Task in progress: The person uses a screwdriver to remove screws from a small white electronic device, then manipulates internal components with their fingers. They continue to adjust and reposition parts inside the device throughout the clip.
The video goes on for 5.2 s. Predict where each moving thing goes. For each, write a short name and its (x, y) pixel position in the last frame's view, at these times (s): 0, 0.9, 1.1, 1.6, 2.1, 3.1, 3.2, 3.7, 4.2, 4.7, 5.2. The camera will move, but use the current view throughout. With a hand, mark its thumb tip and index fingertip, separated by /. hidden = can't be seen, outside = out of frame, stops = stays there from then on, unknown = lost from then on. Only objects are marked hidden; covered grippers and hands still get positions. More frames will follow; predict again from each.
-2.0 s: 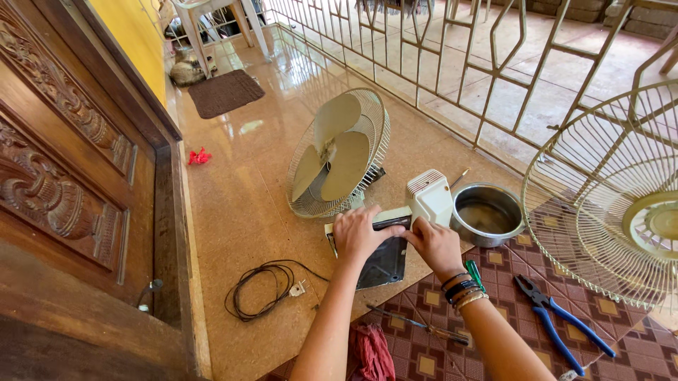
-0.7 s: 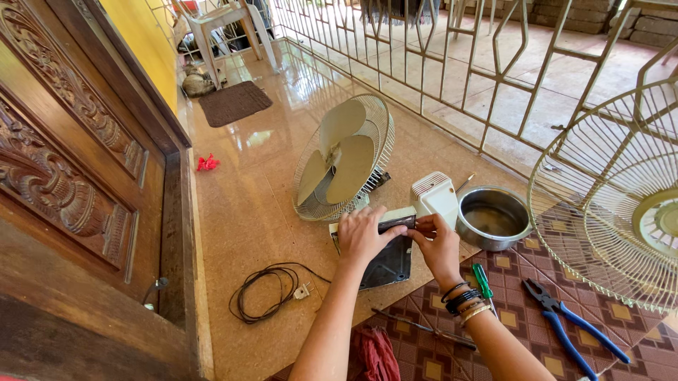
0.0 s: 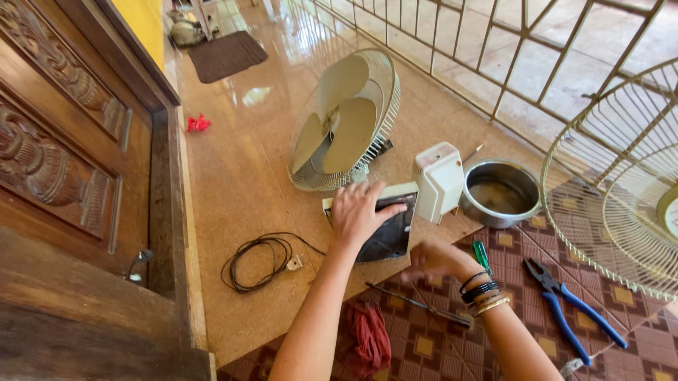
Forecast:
long screwdriver with dark handle: (426, 307) (465, 263) (456, 255) (451, 264) (436, 264) (428, 275) (423, 277) (442, 268) (425, 267) (436, 264) (451, 267)
left hand: (405, 211)/(378, 182) (405, 212)/(379, 185) (406, 212)/(379, 186) (403, 213)/(377, 185) (395, 208)/(400, 182) (416, 217)/(400, 216) (416, 218)/(399, 218) (416, 218)/(404, 216) (419, 217)/(405, 217) (418, 213)/(404, 212) (413, 223)/(407, 218)
right hand: (406, 281)/(420, 275) (460, 267)/(447, 245) (456, 261)/(445, 243) (451, 266)/(440, 249) (432, 265)/(431, 246) (431, 265)/(417, 254) (423, 276)/(423, 260) (453, 273)/(446, 260) (419, 281)/(430, 265) (429, 280)/(440, 260) (451, 287)/(457, 260)

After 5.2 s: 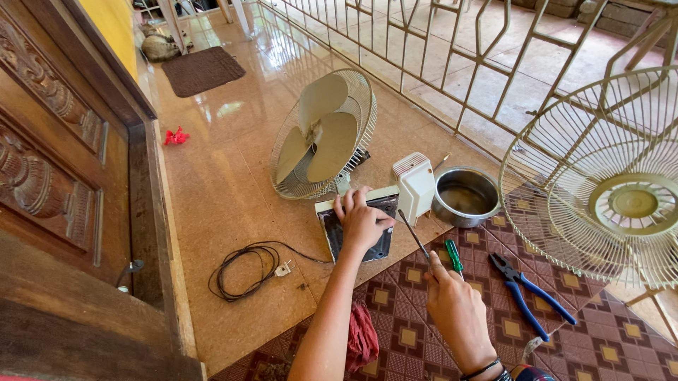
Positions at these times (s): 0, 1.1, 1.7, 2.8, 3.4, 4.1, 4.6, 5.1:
long screwdriver with dark handle: (429, 259) (427, 248) (423, 243) (410, 198) (409, 198) (408, 216) (424, 250) (421, 257)
left hand: (393, 224)/(388, 220) (389, 211)/(382, 206) (388, 213)/(381, 201) (380, 213)/(377, 203) (385, 207)/(370, 192) (384, 205)/(378, 191) (382, 209)/(374, 206) (383, 211)/(381, 212)
right hand: (429, 277)/(433, 254) (418, 264)/(432, 268) (414, 256)/(428, 258) (393, 217)/(407, 213) (392, 220)/(405, 215) (412, 226)/(408, 224) (422, 267)/(431, 253) (422, 275)/(429, 262)

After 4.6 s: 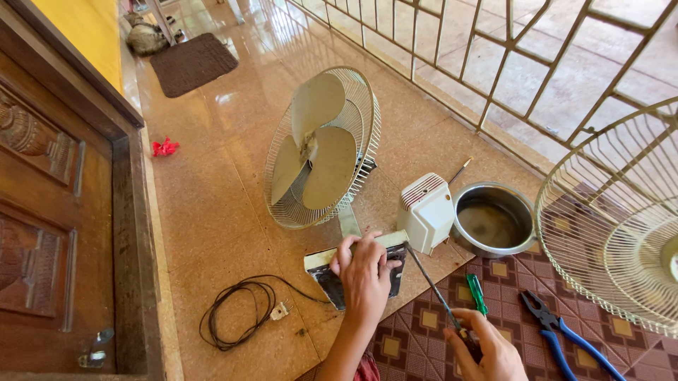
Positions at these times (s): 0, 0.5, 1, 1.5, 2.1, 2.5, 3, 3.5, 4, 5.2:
long screwdriver with dark handle: (446, 307) (443, 324) (453, 333) (451, 335) (445, 332) (442, 337) (439, 338) (441, 341) (430, 346) (444, 338)
left hand: (392, 260)/(382, 258) (394, 260)/(391, 263) (397, 263)/(389, 264) (398, 260)/(391, 261) (398, 265)/(393, 262) (399, 263)/(396, 255) (401, 266)/(400, 261) (405, 277)/(395, 264) (416, 280)/(401, 278) (418, 271)/(401, 270)
right hand: (444, 333)/(455, 311) (445, 351)/(453, 332) (455, 354)/(458, 330) (451, 356)/(455, 329) (451, 359)/(454, 325) (442, 345)/(437, 345) (430, 351)/(441, 346) (453, 336)/(435, 343) (417, 341)/(424, 354) (451, 336)/(425, 334)

